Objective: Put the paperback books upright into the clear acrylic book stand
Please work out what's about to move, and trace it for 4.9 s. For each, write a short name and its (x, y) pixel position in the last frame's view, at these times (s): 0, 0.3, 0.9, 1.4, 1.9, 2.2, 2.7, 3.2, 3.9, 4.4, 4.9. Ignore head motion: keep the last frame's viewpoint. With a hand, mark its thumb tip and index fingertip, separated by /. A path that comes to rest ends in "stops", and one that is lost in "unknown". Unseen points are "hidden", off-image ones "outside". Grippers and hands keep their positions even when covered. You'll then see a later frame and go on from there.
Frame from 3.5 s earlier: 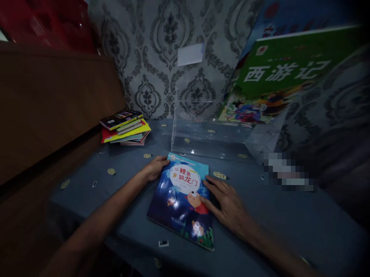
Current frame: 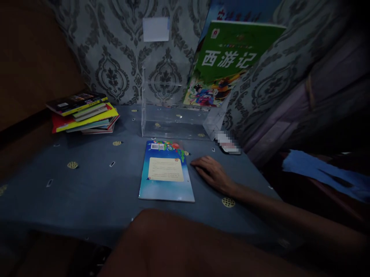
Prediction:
blue carp picture book: (166, 169) (166, 169) (167, 172) (166, 172) (166, 170) (165, 170) (162, 163) (161, 162) (165, 155) (168, 147) (177, 148)
right hand: (197, 167)/(190, 167) (194, 163)/(187, 160) (186, 151)/(180, 146) (184, 152)/(178, 146) (195, 201)/(188, 190) (195, 189)/(187, 183) (195, 158)/(186, 154) (179, 191)/(167, 185) (195, 156)/(187, 153) (204, 154)/(190, 151) (201, 154)/(192, 151)

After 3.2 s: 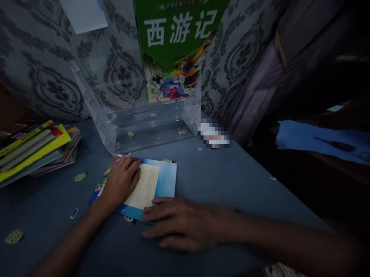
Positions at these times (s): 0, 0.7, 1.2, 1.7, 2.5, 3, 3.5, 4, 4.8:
blue carp picture book: (138, 188) (139, 180) (141, 168) (147, 171) (153, 165) (152, 162) (157, 167) (157, 163) (168, 150)
right hand: (160, 243)/(142, 236) (174, 173)/(164, 170) (181, 174)/(167, 166) (177, 176)/(168, 169) (179, 164)/(169, 161) (202, 141)/(191, 137) unknown

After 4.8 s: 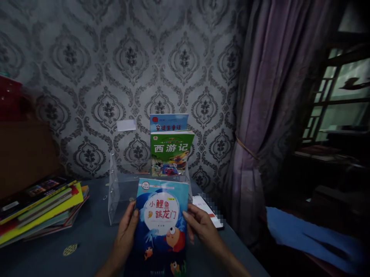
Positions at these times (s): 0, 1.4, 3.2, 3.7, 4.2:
blue carp picture book: (160, 226) (180, 209) hidden (214, 190) (215, 189)
left hand: (137, 209)/(134, 202) (144, 162)/(146, 166) (158, 152)/(157, 152) (161, 152)/(159, 149) unknown
right hand: (182, 210)/(180, 214) (201, 205)/(198, 203) unknown

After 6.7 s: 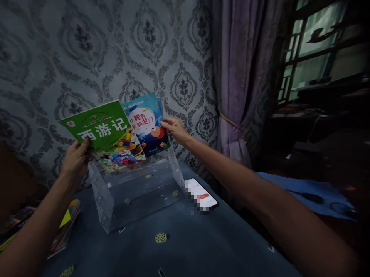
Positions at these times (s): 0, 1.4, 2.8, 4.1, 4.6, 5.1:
blue carp picture book: (147, 128) (160, 158) (156, 162) hidden hidden (152, 145)
green Journey to the West book: (108, 140) (140, 131) (144, 131) (152, 145) (144, 147) (104, 145)
left hand: (93, 138)/(91, 138) (126, 128)/(125, 128) (129, 129)/(129, 127) (135, 145)/(130, 142) (124, 135)/(125, 137) (75, 135)/(77, 137)
right hand: (158, 123)/(159, 123) (167, 143)/(168, 142) (164, 147)/(166, 136) (166, 134)/(165, 120) (167, 132)/(163, 121) (161, 126)/(162, 123)

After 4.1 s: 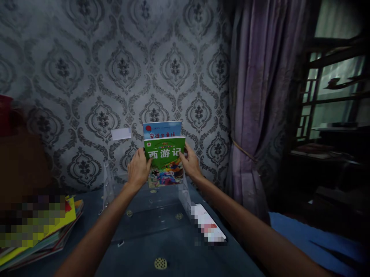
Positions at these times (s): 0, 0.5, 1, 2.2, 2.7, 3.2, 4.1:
green Journey to the West book: (165, 161) (158, 161) (124, 152) (142, 149) (162, 139) stops
left hand: (150, 157)/(146, 154) (144, 148)/(143, 149) (105, 140)/(104, 142) (133, 138)/(133, 140) (144, 147)/(148, 155) (150, 157)/(149, 158) (149, 159)/(148, 160)
right hand: (179, 153)/(180, 140) (181, 151)/(178, 141) (176, 144)/(177, 141) (180, 141)/(179, 146) (179, 145)/(181, 142) (178, 151)/(178, 146) (181, 155)/(179, 152)

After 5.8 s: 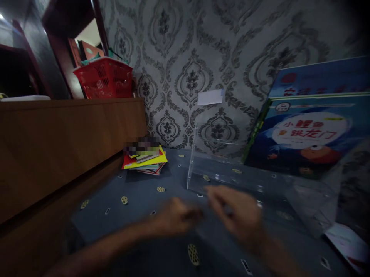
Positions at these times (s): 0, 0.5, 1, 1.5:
left hand: (189, 213)/(194, 219) (139, 159)/(136, 149) (133, 157)/(137, 149) (134, 148)/(136, 146)

